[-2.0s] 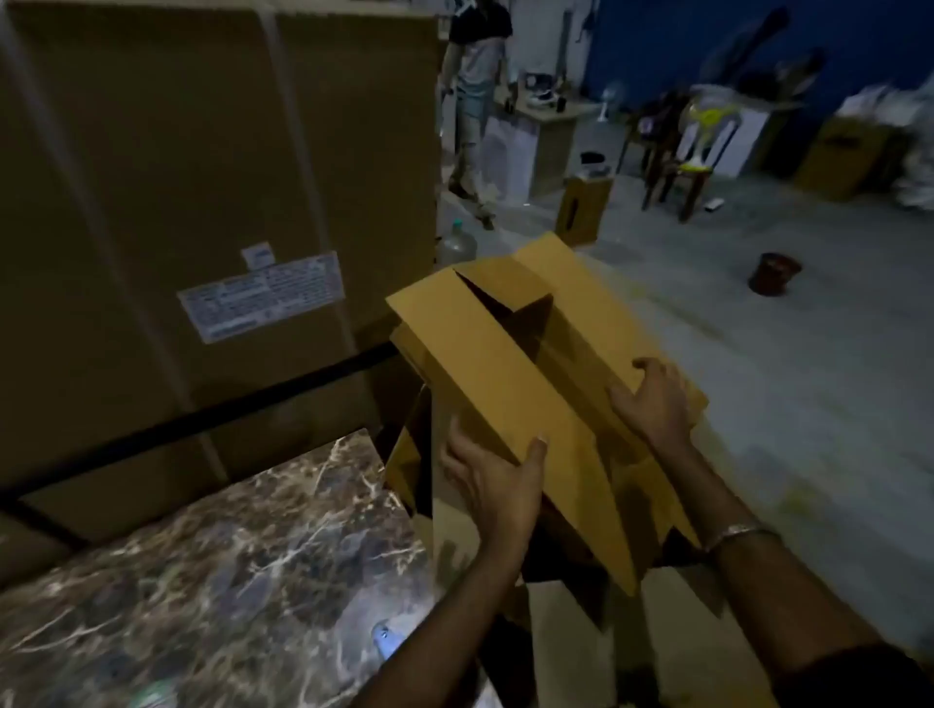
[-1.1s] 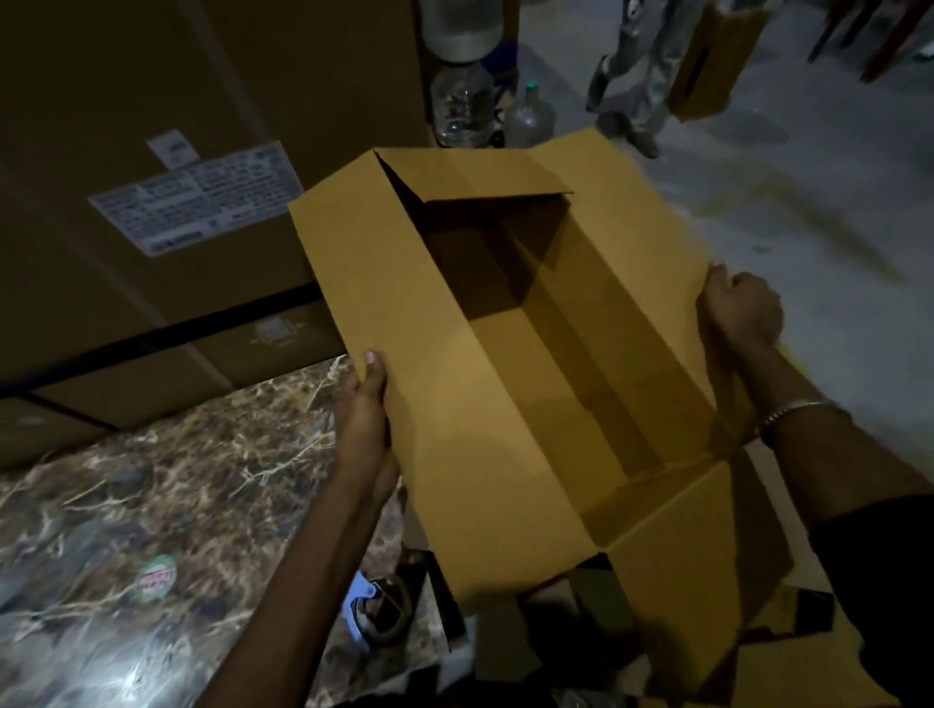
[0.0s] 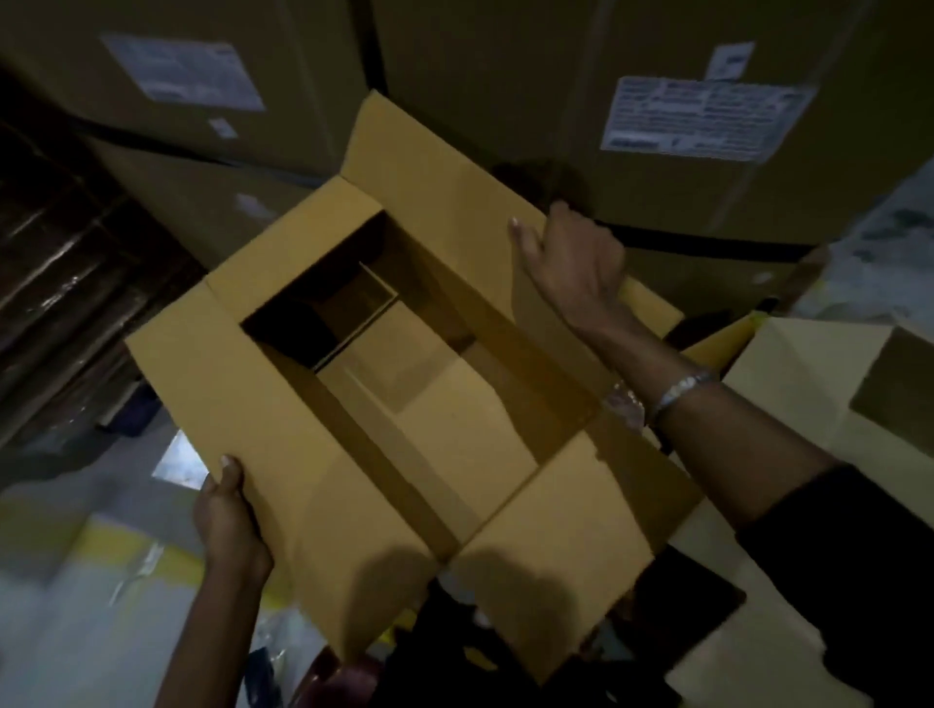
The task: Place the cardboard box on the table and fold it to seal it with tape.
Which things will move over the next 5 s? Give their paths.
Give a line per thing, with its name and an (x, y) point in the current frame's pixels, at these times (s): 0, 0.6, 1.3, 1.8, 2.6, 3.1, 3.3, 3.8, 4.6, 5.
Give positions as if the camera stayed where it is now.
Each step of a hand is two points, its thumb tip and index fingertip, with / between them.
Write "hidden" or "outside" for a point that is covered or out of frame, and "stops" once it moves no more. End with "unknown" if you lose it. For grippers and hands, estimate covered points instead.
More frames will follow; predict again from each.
brown cardboard box: (416, 391) (395, 375) (380, 384) (387, 368) (363, 375) (369, 375) (369, 373) (375, 374) (384, 379) (384, 379)
blue tape dispenser: (580, 528) (580, 528) (580, 528) (580, 528) (580, 528) (580, 528) (575, 523) (581, 513) (534, 435) (483, 424)
left hand: (226, 454)/(240, 448) (283, 458)/(283, 466) (306, 472)/(301, 477) (405, 427)/(377, 400) (382, 408)/(386, 398) (447, 401)/(440, 363) (449, 403)/(442, 365) (454, 399)/(445, 369) (478, 403)/(496, 404) (424, 426)/(434, 410)
right hand: (520, 217)/(555, 231) (536, 320)/(589, 302) (469, 384)/(473, 418) (568, 352)/(541, 373) (499, 388)/(508, 394) (582, 435)/(585, 451) (567, 517)/(596, 550) (570, 537)/(580, 534) (542, 406)/(555, 437) (478, 388)/(504, 419)

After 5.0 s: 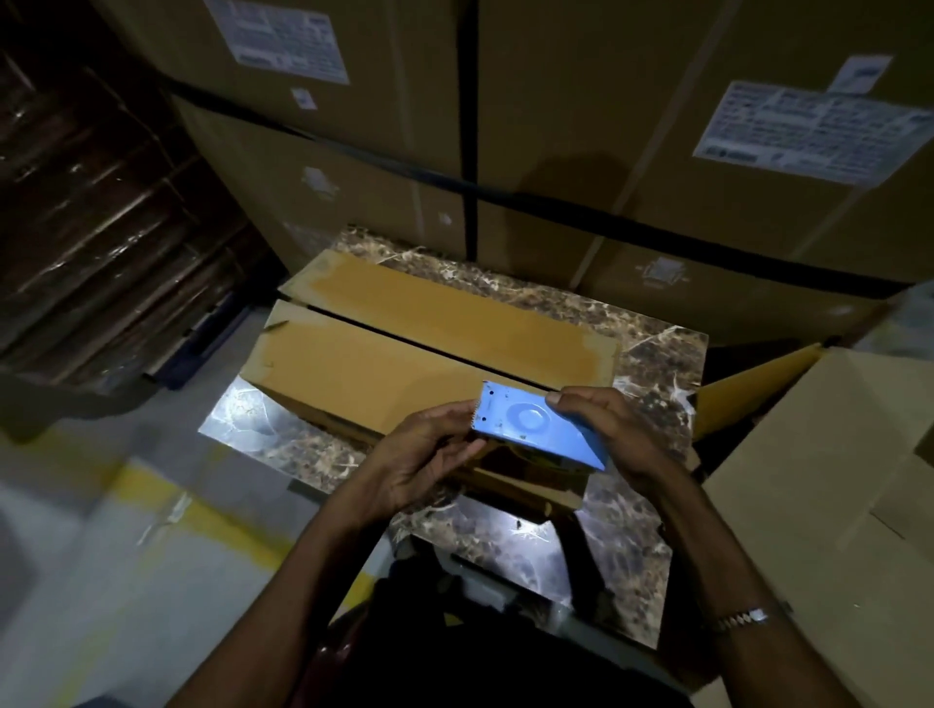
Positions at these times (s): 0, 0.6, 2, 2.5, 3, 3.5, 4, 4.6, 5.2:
brown cardboard box: (430, 372) (430, 372) (430, 372) (444, 359) (443, 371) (453, 378) (440, 379) stops
blue tape dispenser: (537, 429) (358, 318) (334, 309) (332, 313) (371, 326) (422, 351) (432, 352) (554, 391) (552, 394)
left hand: (478, 423)/(489, 409) (314, 303)/(325, 293) (280, 325)/(279, 327) (294, 320)/(302, 293) (291, 325)/(301, 292) (310, 326)/(303, 314) (384, 336)/(377, 306) (385, 335)/(376, 305) (506, 381)/(498, 351)
right hand: (546, 394)/(564, 429) (324, 296)/(369, 311) (295, 285)/(354, 293) (298, 296)/(341, 302) (339, 312)/(381, 320) (394, 335)/(432, 352) (406, 341)/(445, 344) (525, 384)/(565, 389) (531, 386)/(568, 387)

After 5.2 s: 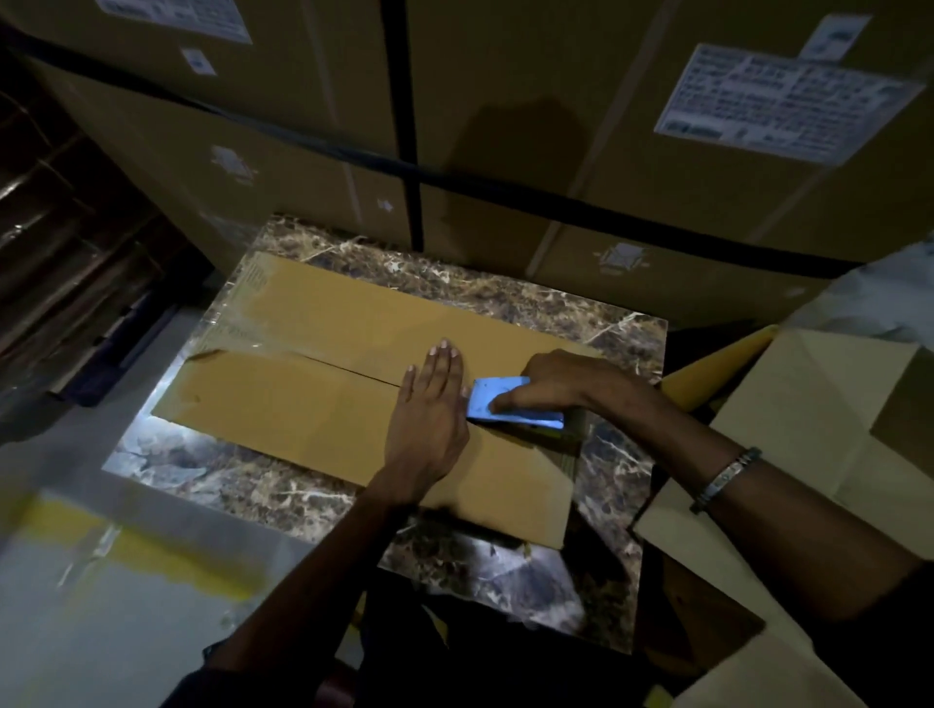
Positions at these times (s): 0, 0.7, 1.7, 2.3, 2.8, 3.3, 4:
brown cardboard box: (379, 391) (379, 391) (401, 392) (401, 389) (398, 392) stops
blue tape dispenser: (512, 403) (639, 448) (675, 466) (647, 459) (675, 483) (690, 472) (633, 426)
left hand: (461, 392)/(451, 357) (465, 394)/(450, 356) (585, 434)/(552, 377) (587, 434)/(552, 375) (588, 434)/(553, 375) (639, 506)/(627, 443) (533, 447)/(509, 392)
right hand: (489, 400)/(530, 396) (623, 445)/(655, 453) (664, 460)/(697, 480) (631, 451)/(690, 463) (663, 465)/(724, 498) (686, 442)/(725, 494) (597, 426)/(641, 422)

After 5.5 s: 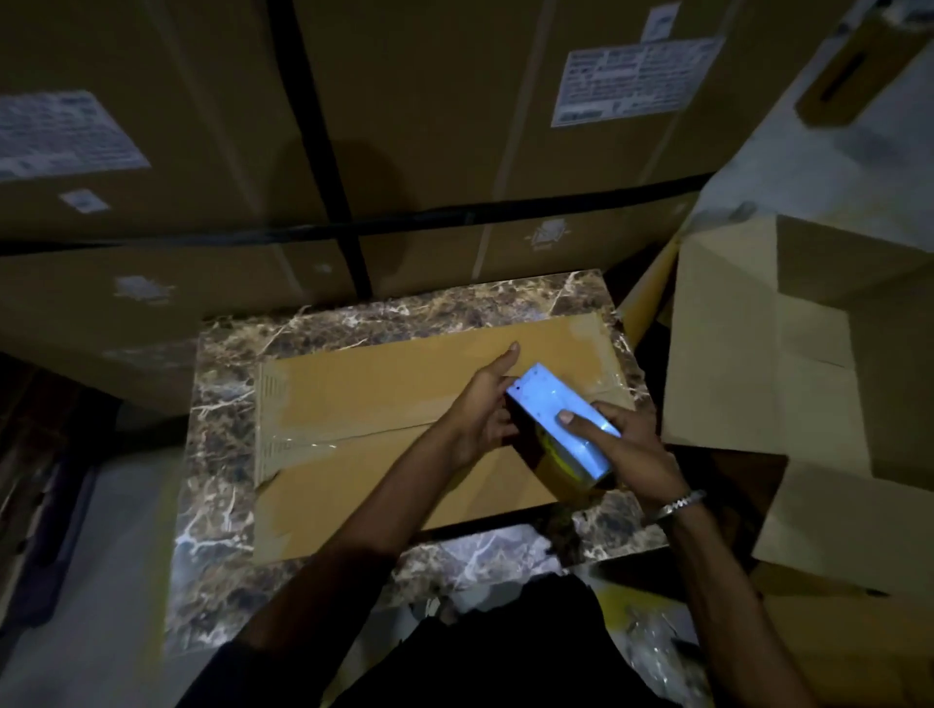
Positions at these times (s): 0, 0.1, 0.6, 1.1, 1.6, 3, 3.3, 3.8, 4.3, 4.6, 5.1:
blue tape dispenser: (562, 423) (574, 434) (636, 417) (663, 413) (683, 391) (688, 401) (694, 386) (681, 373) (676, 378) (678, 376) (705, 386)
left hand: (524, 353)/(545, 390) (541, 374)/(548, 392) (577, 407)/(594, 394) (600, 405)/(609, 394) (657, 390)/(645, 378) (603, 369)/(613, 370) (647, 344)/(640, 326) (645, 334)/(641, 307) (610, 329)/(614, 335) (595, 329)/(602, 336) (604, 310)/(633, 376)
right hand: (563, 414)/(566, 428) (582, 427)/(584, 444) (650, 404)/(628, 402) (680, 395)/(656, 410) (681, 385)/(654, 382) (685, 371)/(668, 389) (702, 352)/(699, 385) (675, 344)/(649, 359) (679, 350)/(680, 380) (685, 350)/(685, 369) (723, 350)/(671, 363)

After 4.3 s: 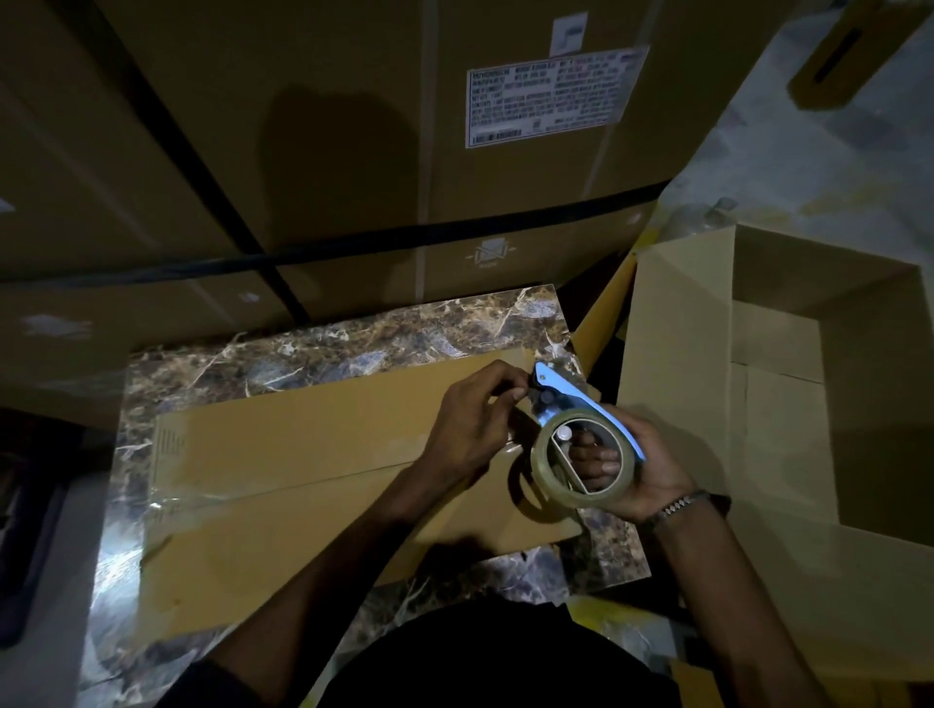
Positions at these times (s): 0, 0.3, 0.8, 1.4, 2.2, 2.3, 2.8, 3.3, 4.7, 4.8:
blue tape dispenser: (582, 439) (585, 437) (612, 451) (568, 437) (561, 440) (555, 436) (554, 438) (559, 440) (602, 608) (596, 610)
left hand: (515, 383)/(518, 390) (506, 378)/(513, 386) (517, 356)/(552, 425) (535, 379)/(527, 384) (524, 316)/(523, 313) (523, 320)/(523, 315) (487, 337)/(491, 345) (531, 342)/(532, 342) (535, 351)/(530, 337) (528, 353)/(520, 339)
right hand: (587, 408)/(588, 440) (594, 407)/(592, 430) (624, 417)/(585, 417) (574, 420)/(561, 434) (565, 424)/(570, 465) (557, 414)/(560, 452) (556, 410)/(562, 449) (556, 402)/(562, 446) (602, 581)/(630, 639) (600, 582)/(632, 637)

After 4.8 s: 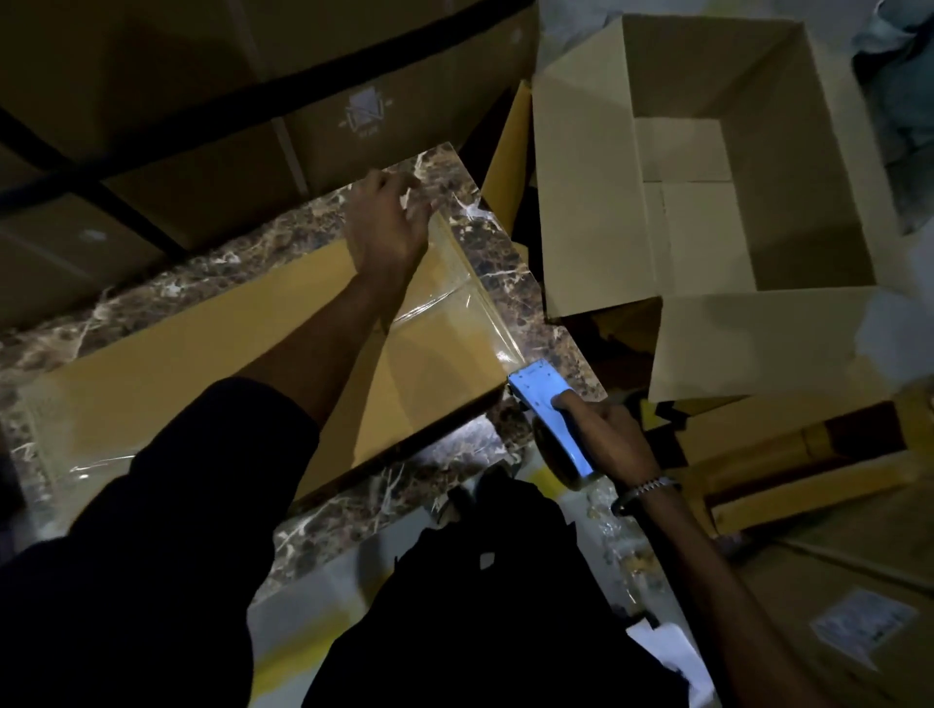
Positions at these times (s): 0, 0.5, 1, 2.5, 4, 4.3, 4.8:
brown cardboard box: (277, 372) (277, 372) (277, 372) (277, 372) (291, 386) stops
blue tape dispenser: (555, 422) (549, 418) (566, 425) (544, 400) (562, 311) (524, 262) (477, 236)
left hand: (427, 198)/(417, 188) (519, 333)/(508, 345) (520, 333)/(510, 341) (521, 336)/(514, 342) (464, 229)/(428, 188) (436, 245)/(400, 215) (161, 407)/(88, 457)
right hand: (553, 397)/(591, 432) (552, 389)/(568, 430) (568, 405)/(594, 443) (542, 387)/(577, 415) (560, 277)/(572, 319) (496, 289)/(518, 277) (459, 274)/(486, 250)

